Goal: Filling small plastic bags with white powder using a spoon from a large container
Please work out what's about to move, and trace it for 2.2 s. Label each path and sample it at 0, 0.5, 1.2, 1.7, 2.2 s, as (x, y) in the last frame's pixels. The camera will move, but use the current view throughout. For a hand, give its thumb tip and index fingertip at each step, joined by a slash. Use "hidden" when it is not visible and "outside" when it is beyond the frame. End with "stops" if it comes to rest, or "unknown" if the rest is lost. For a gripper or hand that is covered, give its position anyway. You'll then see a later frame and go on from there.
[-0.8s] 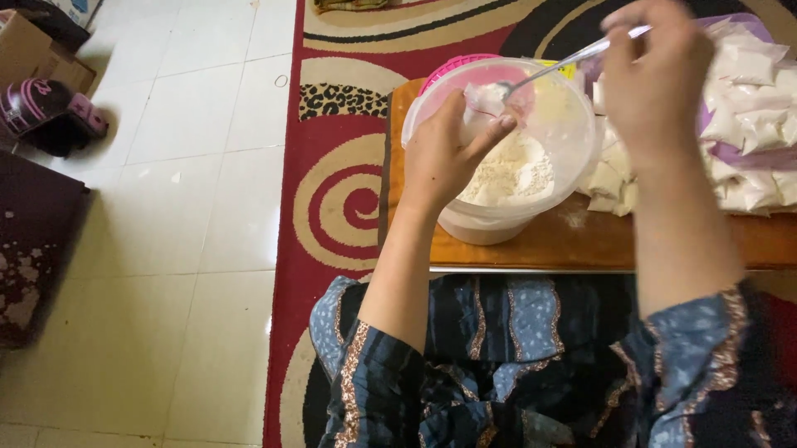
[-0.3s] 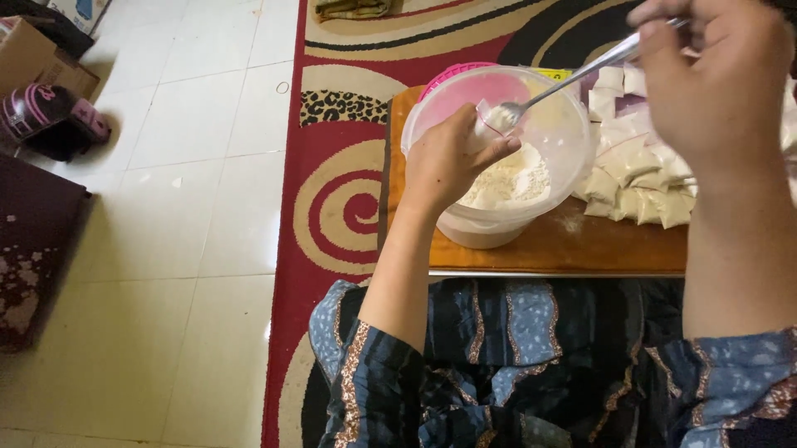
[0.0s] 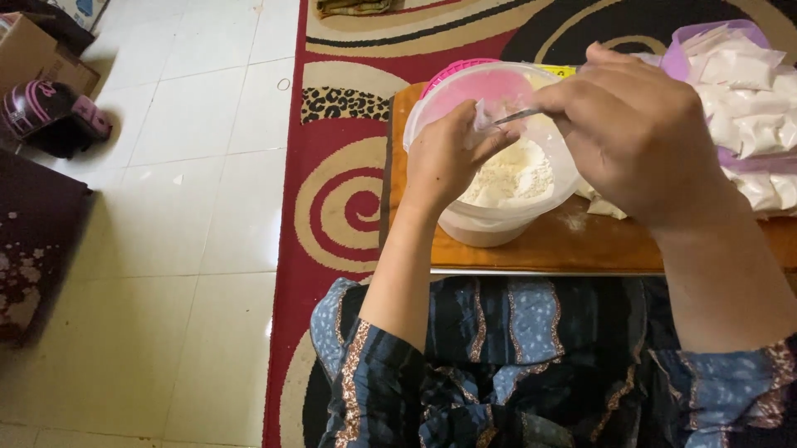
metal spoon: (536, 111) (565, 55) (510, 109) (515, 102) (518, 102)
small clear plastic bag: (487, 122) (469, 111) stops
left hand: (515, 135)/(474, 134) (491, 109)/(481, 116) (504, 116)/(481, 108) stops
right hand: (547, 106)/(538, 101) (613, 31)/(603, 24) (523, 94)/(522, 89) (533, 86)/(530, 82) (539, 87)/(535, 84)

